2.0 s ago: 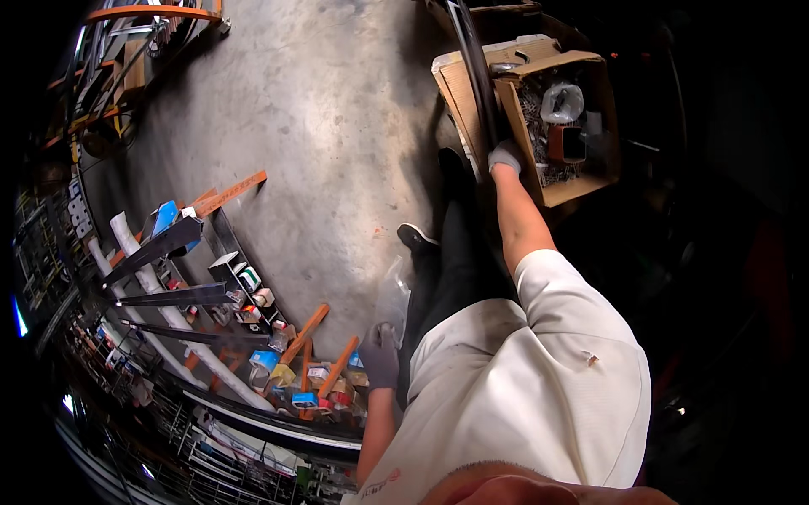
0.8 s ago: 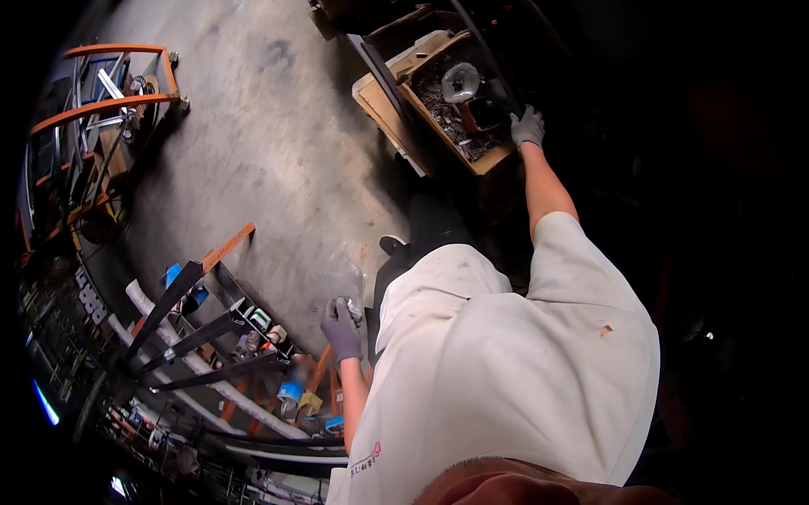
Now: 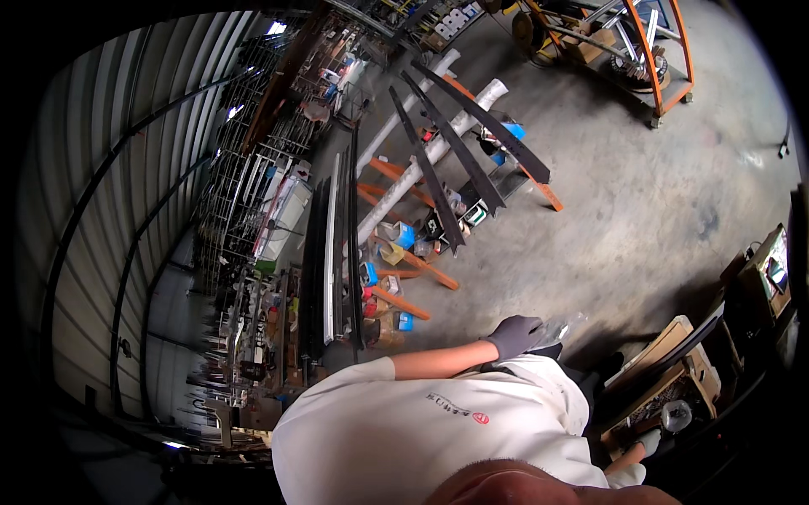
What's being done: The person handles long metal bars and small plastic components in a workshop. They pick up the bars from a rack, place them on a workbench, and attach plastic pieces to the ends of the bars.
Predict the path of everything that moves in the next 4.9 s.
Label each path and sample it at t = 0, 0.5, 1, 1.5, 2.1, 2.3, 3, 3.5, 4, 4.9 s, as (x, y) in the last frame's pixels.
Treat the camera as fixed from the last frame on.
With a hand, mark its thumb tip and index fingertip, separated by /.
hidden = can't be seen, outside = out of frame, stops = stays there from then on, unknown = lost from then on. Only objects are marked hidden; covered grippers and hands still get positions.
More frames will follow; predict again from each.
clear plastic bag of small parts: (560, 330) (571, 328) (634, 355) (642, 370) (614, 361) (616, 359) (629, 371) (630, 369) (614, 362) (621, 360)
left hand: (543, 331)/(538, 331) (545, 337)/(549, 325) (620, 350)/(614, 349) (632, 365)/(623, 360) (598, 350)/(589, 347) (599, 353)/(589, 350) (618, 365)/(609, 361) (620, 365)/(611, 360) (587, 361)/(593, 355) (611, 356)/(604, 354)
right hand: (658, 427)/(658, 428) (649, 422)/(646, 423) (647, 444)/(652, 446) (639, 400)/(656, 397) (645, 433)/(646, 434) (644, 431)/(645, 433) (650, 443)/(652, 445) (644, 405)/(655, 402) (653, 429)/(658, 430) (653, 439)/(656, 440)

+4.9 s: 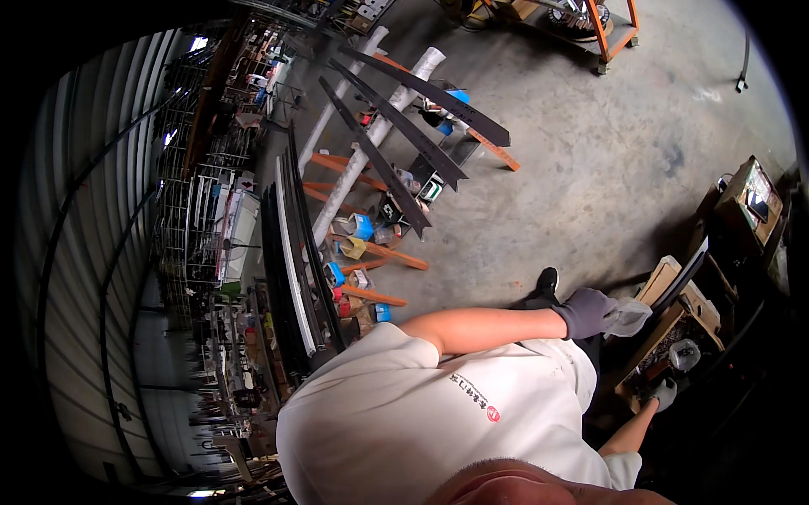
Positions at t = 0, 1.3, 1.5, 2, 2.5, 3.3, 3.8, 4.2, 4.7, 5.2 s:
clear plastic bag of small parts: (627, 317) (635, 319) (633, 323) (638, 327) (638, 327) (653, 334) (655, 374) (648, 360) (639, 373) (613, 311)
left hand: (616, 316)/(607, 314) (624, 318)/(616, 315) (622, 320)/(611, 317) (627, 323)/(616, 320) (629, 326)/(619, 322) (636, 330)/(627, 325) (632, 358)/(632, 356) (621, 352)/(615, 347) (591, 355)/(591, 358) (586, 305)/(572, 304)
right hand: (664, 380)/(667, 380) (670, 381)/(673, 382) (667, 381)/(670, 381) (661, 388)/(667, 389) (649, 355)/(660, 348) (662, 354)/(670, 347) (685, 360)/(681, 317) (680, 368)/(658, 312) (680, 369)/(656, 304) (658, 381)/(660, 382)

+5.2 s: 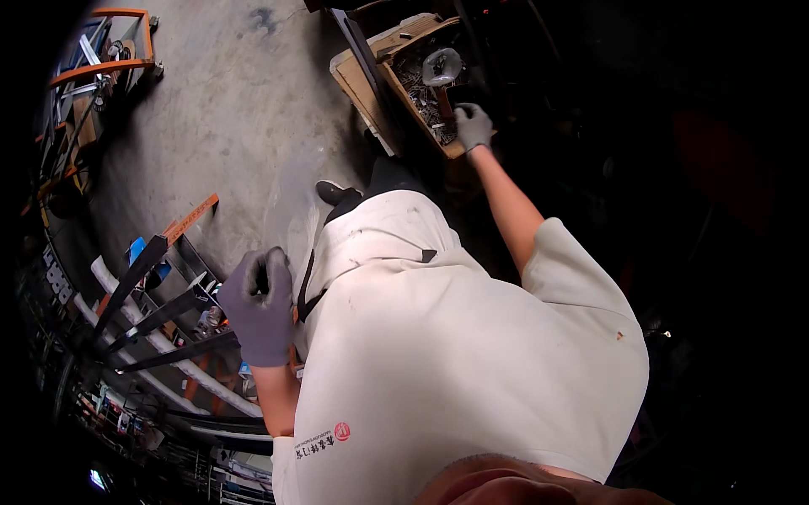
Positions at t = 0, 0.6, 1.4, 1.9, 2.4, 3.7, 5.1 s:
clear plastic bag of small parts: (298, 208) (322, 214) (327, 170) (325, 165) (302, 181) (68, 274) (57, 312)
left hand: (275, 255)/(276, 266) (299, 257)/(296, 277) (310, 205)/(304, 215) (316, 191)/(308, 205) (299, 206)/(292, 214) (99, 255)/(111, 206) (123, 314)/(102, 277)
right hand: (457, 109)/(460, 105) (461, 104)/(459, 103) (461, 95)/(461, 89) (409, 132)/(400, 117) (339, 170)/(314, 142) (57, 288)/(48, 261) unknown

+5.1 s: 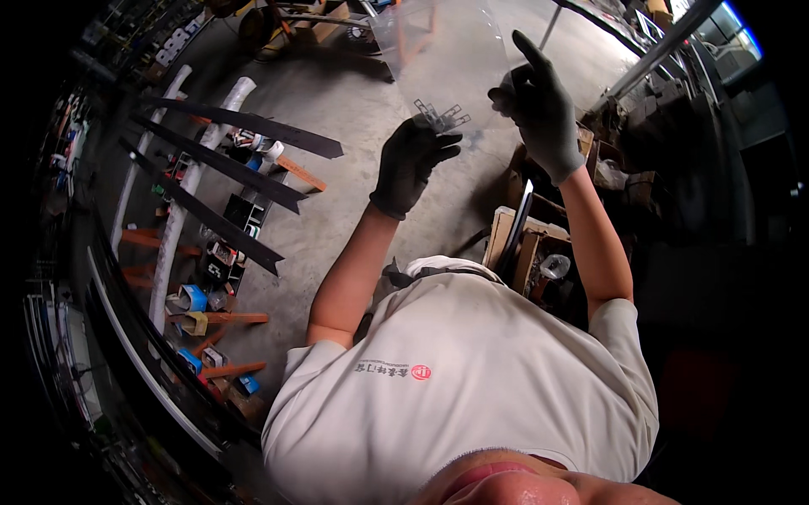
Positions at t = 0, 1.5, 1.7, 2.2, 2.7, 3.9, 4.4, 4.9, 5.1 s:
clear plastic bag of small parts: (442, 63) (196, 300) (172, 336) (163, 346) (134, 325) (132, 302) (152, 295) (298, 336) (351, 317)
left hand: (424, 134)/(434, 111) (167, 310)/(181, 288) (149, 338)/(159, 322) (155, 352)/(154, 347) (134, 324)/(133, 320) (127, 318)/(128, 316) (146, 301)/(145, 298) (281, 335)/(286, 328) (334, 327)/(340, 325)
right hand: (490, 95)/(515, 37) (184, 270)/(187, 261) (156, 307)/(161, 300) (150, 331)/(150, 330) (132, 318)/(131, 312) (134, 278)/(135, 274) (158, 269)/(164, 259) (272, 339)/(275, 335) (396, 315)/(395, 310)

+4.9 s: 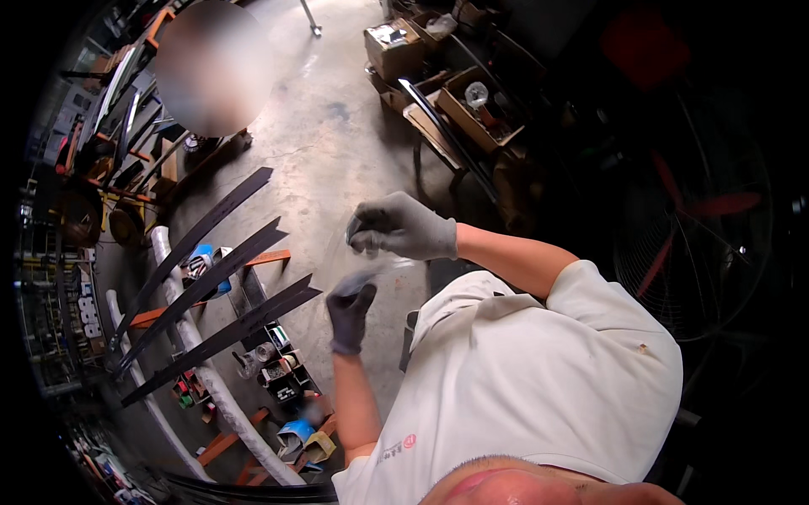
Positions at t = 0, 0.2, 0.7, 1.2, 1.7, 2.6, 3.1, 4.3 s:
clear plastic bag of small parts: (379, 271) (396, 224) (422, 179) (427, 185) (406, 251) (297, 395) (230, 389) (171, 344)
dark mitred metal bar: (487, 78) (487, 78) (487, 78) (488, 71) (294, 119) (205, 351) (202, 352) (160, 408)
left hand: (366, 289)/(363, 280) (395, 244)/(398, 242) (423, 192)/(428, 197) (429, 197)/(433, 202) (398, 273)/(400, 268) (313, 406)/(317, 398) (233, 407)/(235, 399) (179, 366)/(166, 369)
right hand: (355, 245)/(354, 243) (416, 162)/(412, 165) (533, 153)/(543, 143) (533, 138)/(541, 136) (383, 142)/(378, 142) (253, 324)/(251, 315) (257, 318)/(260, 308) (189, 341)/(187, 340)

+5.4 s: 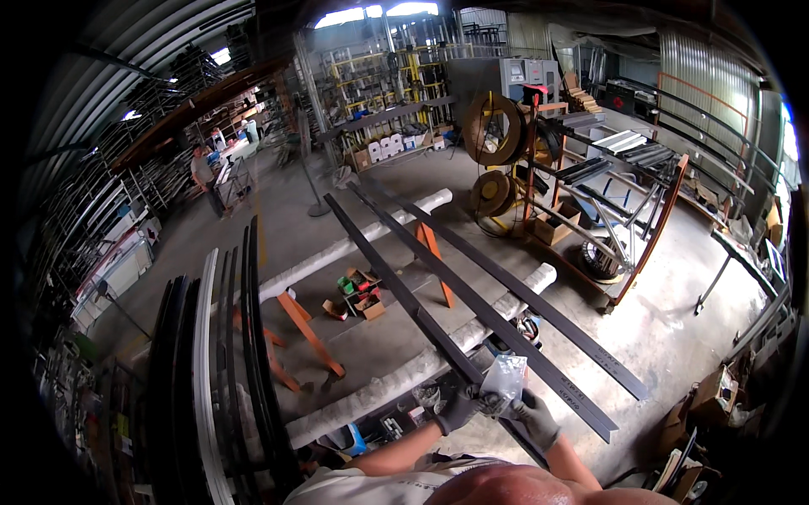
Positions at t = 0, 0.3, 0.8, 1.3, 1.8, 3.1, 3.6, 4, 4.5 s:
clear plastic bag of small parts: (503, 383) (504, 386) (505, 409) (513, 389) (492, 433) (465, 425) (448, 418) (446, 415) (473, 414)
dark mitred metal bar: (473, 376) (473, 376) (473, 376) (473, 376) (473, 376) (502, 413) (497, 403) (503, 416) (503, 416)
dark mitred metal bar: (528, 353) (528, 353) (528, 353) (528, 353) (528, 353) (528, 353) (528, 353) (537, 394) (549, 388)
left hand: (492, 399)/(495, 394) (494, 402)/(493, 392) (499, 400)/(506, 397) (499, 397)/(504, 397) (482, 406)/(495, 418) (466, 421)/(465, 417) (446, 412)/(452, 414) (444, 410)/(447, 410) (471, 408)/(475, 408)
right hand: (515, 402)/(513, 386) (507, 406)/(509, 389) (514, 412)/(508, 402) (535, 398)/(536, 392) (513, 455)/(513, 450) (529, 457)/(540, 440) (548, 446)/(557, 438) (579, 439)/(589, 431) (597, 435)/(606, 425)

